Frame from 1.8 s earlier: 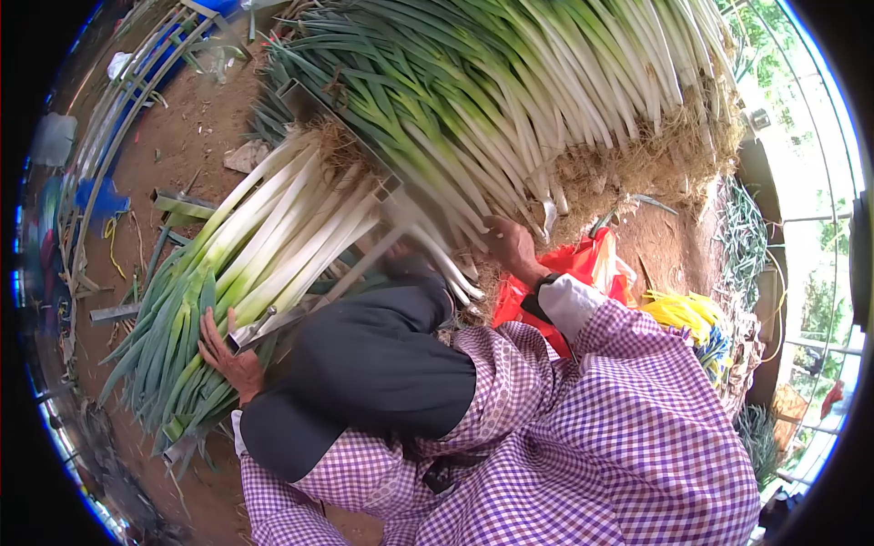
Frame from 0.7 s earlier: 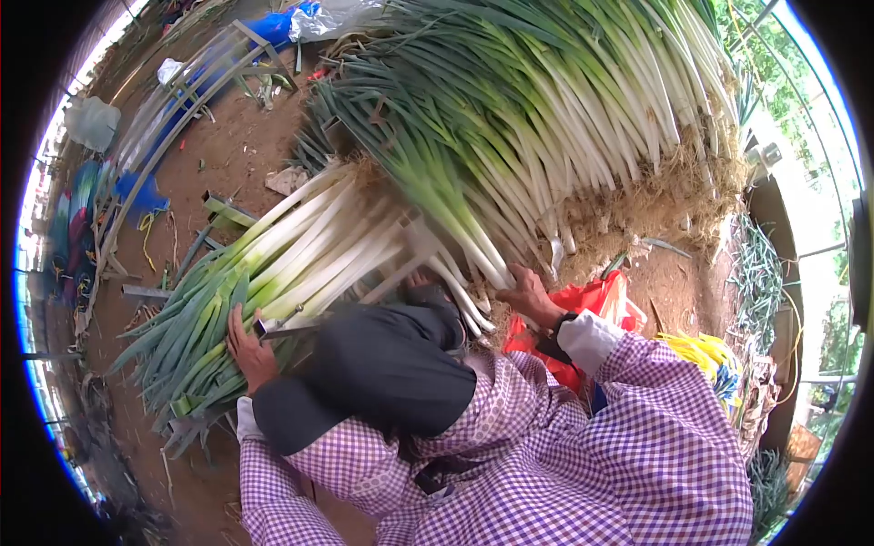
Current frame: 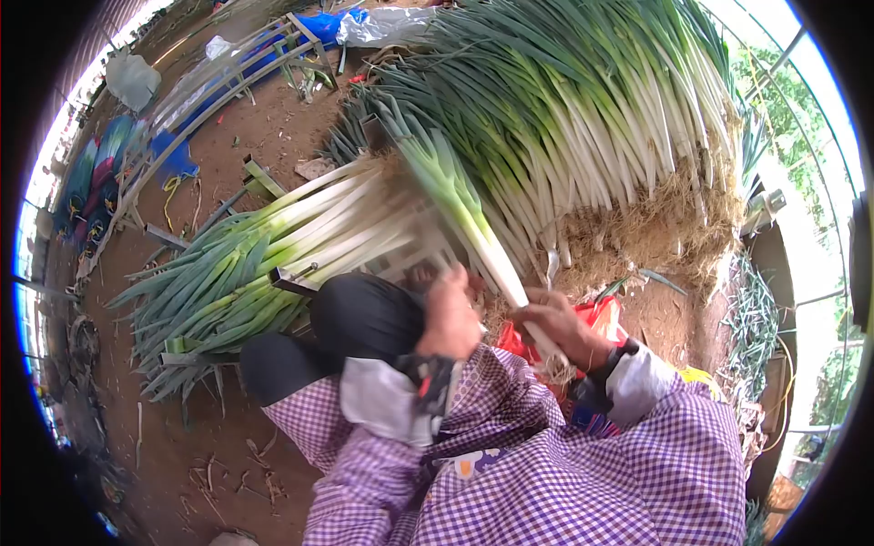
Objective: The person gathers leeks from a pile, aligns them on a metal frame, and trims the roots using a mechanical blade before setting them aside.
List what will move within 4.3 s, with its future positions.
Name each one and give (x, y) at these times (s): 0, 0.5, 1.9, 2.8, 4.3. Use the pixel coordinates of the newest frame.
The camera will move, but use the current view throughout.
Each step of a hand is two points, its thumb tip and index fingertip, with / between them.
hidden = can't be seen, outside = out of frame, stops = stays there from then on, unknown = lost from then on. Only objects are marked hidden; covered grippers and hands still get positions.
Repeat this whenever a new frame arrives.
small bunch of leeks: (467, 218) (474, 243) (542, 313) (542, 221) (330, 134)
left hand: (457, 269)/(468, 266) (498, 286)/(506, 285) (549, 284)/(546, 289) (555, 201)/(548, 206) (143, 115)/(178, 82)
right hand: (513, 313)/(510, 312) (534, 337)/(541, 327) (593, 461)/(584, 448) (613, 395)/(637, 340) (582, 315)/(576, 214)

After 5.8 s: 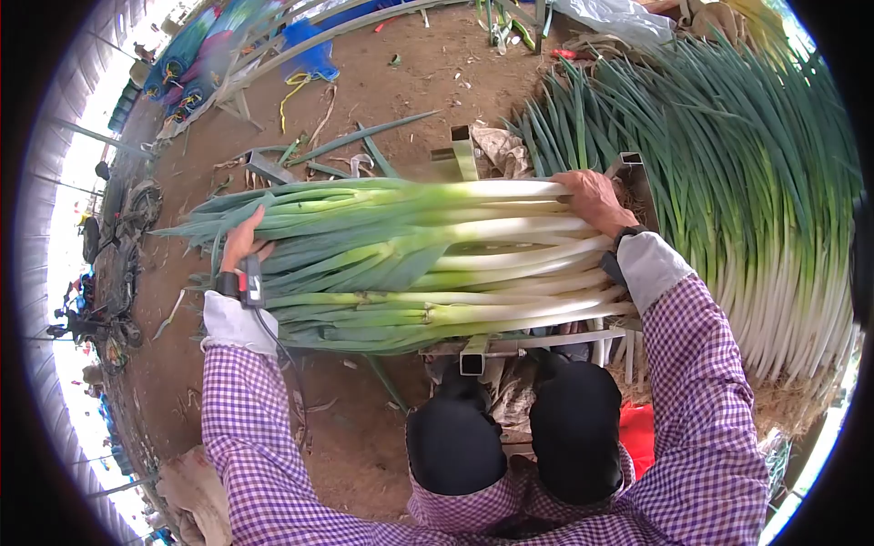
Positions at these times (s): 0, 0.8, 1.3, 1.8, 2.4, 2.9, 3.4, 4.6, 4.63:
small bunch of leeks: (414, 198) (443, 194) (452, 194) (450, 194) (462, 191) (485, 199) stops
left hand: (262, 205)/(262, 217) (398, 210)/(399, 172) (405, 213)/(403, 173) (403, 213)/(404, 174) (405, 212)/(404, 175) (401, 210)/(403, 172) (416, 208)/(407, 173) (554, 358)/(563, 314) (550, 359)/(561, 313)
right hand: (566, 195)/(554, 184) (567, 197)/(560, 184) (568, 190)/(562, 185) (565, 195)/(557, 182) (546, 189)/(536, 172) (644, 193)/(647, 172) (663, 364)/(663, 357) (672, 301)/(677, 299) (666, 300)/(671, 298)

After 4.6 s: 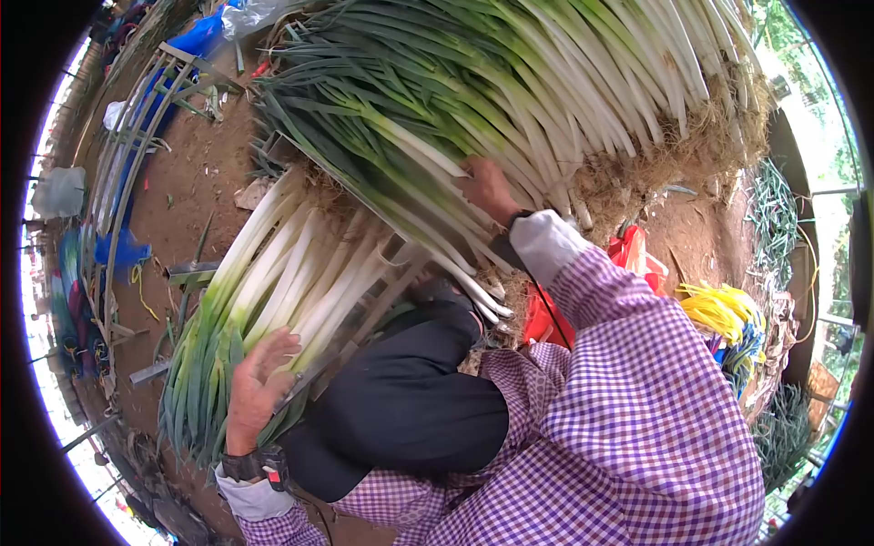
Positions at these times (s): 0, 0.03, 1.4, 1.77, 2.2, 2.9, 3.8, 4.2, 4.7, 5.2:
small bunch of leeks: (393, 134) (391, 134) (422, 177) (411, 180) (402, 192) (399, 168) (472, 259) (500, 296) (589, 359) (362, 486)
left hand: (293, 375)/(286, 331) (293, 376)/(286, 331) (305, 372)/(299, 330) (307, 374)/(301, 331) (307, 375)/(303, 331) (246, 344)/(236, 296) (551, 297)/(552, 292) (540, 279)/(542, 273) (510, 282)/(542, 245) (116, 483)/(105, 422)
right hand: (456, 181)/(465, 173) (455, 183)/(464, 174) (496, 246)/(501, 227) (473, 255)/(481, 232) (459, 268)/(467, 250) (509, 265)/(516, 239) (557, 378)/(560, 346) (614, 413)/(614, 366) (672, 470)/(683, 424) (657, 433)/(667, 365)

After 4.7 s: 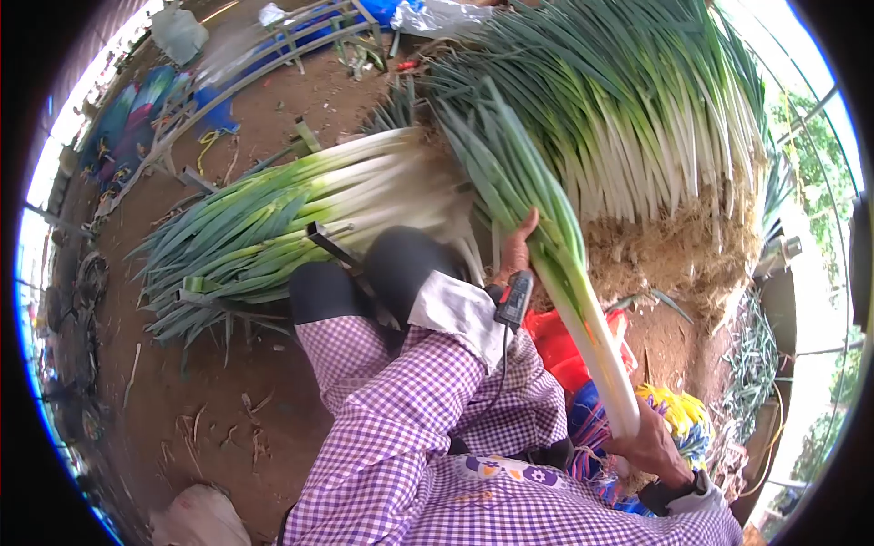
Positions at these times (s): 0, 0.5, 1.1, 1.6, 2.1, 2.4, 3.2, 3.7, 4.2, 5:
small bunch of leeks: (563, 266) (496, 149) (269, 193) (298, 199) (302, 190) (306, 190) (304, 189) (296, 178) stops
single leek: hidden hidden hidden hidden hidden hidden hidden hidden (286, 216) (278, 241)
left hand: (532, 207)/(554, 212) (366, 62)/(397, 57) (194, 193)/(206, 182) (262, 200)/(275, 211) (272, 182)/(265, 163) (274, 184)/(269, 174) (273, 183)/(269, 168) (285, 200)/(273, 170) (277, 222)/(274, 172) (261, 251)/(259, 241)
right hand: (606, 449)/(623, 405) (603, 334)/(613, 269) (379, 145)/(359, 136) (409, 156)/(396, 146) (385, 142)/(389, 134) (387, 147)/(391, 136) (372, 146)/(371, 134) (384, 156)/(380, 153) (387, 211)/(386, 202) (382, 203)/(376, 195)

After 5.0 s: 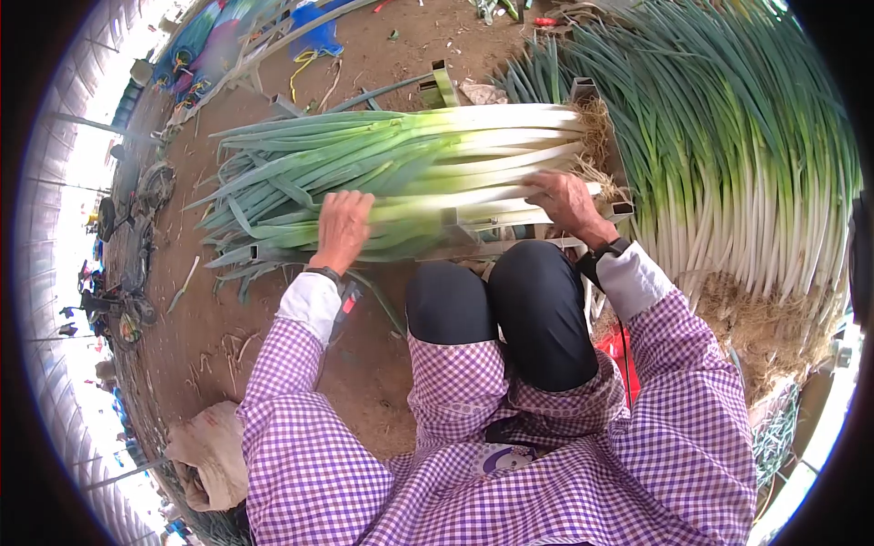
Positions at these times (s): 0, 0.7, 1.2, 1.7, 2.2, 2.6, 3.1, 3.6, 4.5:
single leek: (389, 203) (406, 209) (421, 210) hidden hidden hidden hidden hidden hidden
small bunch of leeks: hidden hidden hidden hidden (590, 202) (589, 202) (592, 220) (581, 208) (646, 221)
left hand: (368, 217)/(369, 206) (401, 235)/(390, 204) (337, 223)/(320, 209) (338, 225)/(323, 208) (420, 206)/(411, 179) (469, 242)/(473, 202) (469, 242)/(478, 201) (469, 245)/(478, 204) (613, 252)/(605, 205)
right hand: (531, 197)/(526, 186) (546, 217)/(541, 202) (563, 230)/(560, 201) (573, 236)/(569, 211) (601, 302)/(604, 295) (589, 262)/(595, 258) (594, 299)/(600, 288) (579, 276)/(586, 276) (650, 311)/(649, 303)

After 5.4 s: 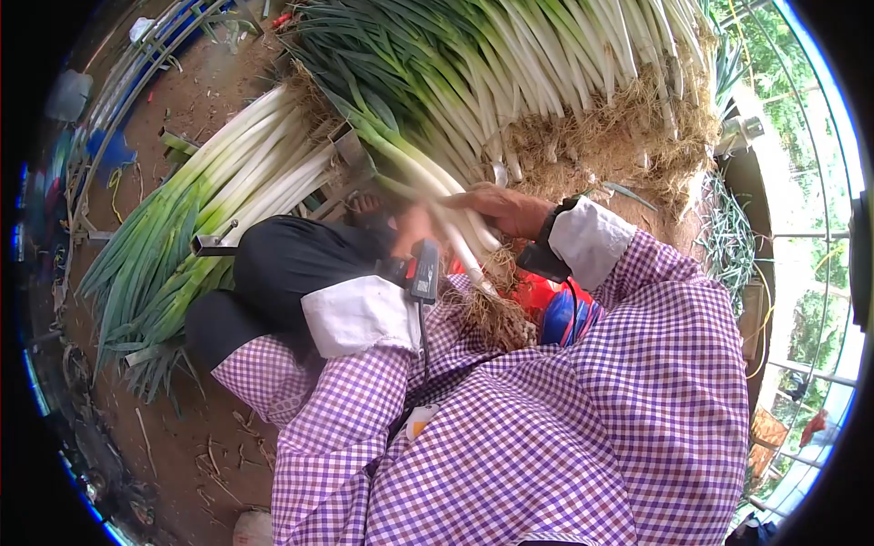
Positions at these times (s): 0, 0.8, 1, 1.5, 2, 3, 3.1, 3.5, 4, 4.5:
small bunch of leeks: (396, 153) (396, 146) (393, 144) (395, 158) (388, 155) (455, 182) (453, 167) (375, 71) (63, 190) (182, 257)
left hand: (408, 214)/(420, 215) (432, 196)/(440, 201) (440, 201)/(450, 206) (449, 189)/(463, 194) (459, 198)/(463, 209) (446, 148)/(456, 155) (444, 133)/(458, 137) (300, 56)/(354, 26) unknown
right hand: (475, 224)/(438, 200) (462, 210)/(459, 203) (463, 195)/(452, 187) (480, 213)/(457, 205) (463, 241)/(455, 208) (533, 385)/(519, 310) (493, 380)/(479, 303) (363, 350)/(352, 267) (211, 142)/(178, 79) (284, 155)/(261, 154)

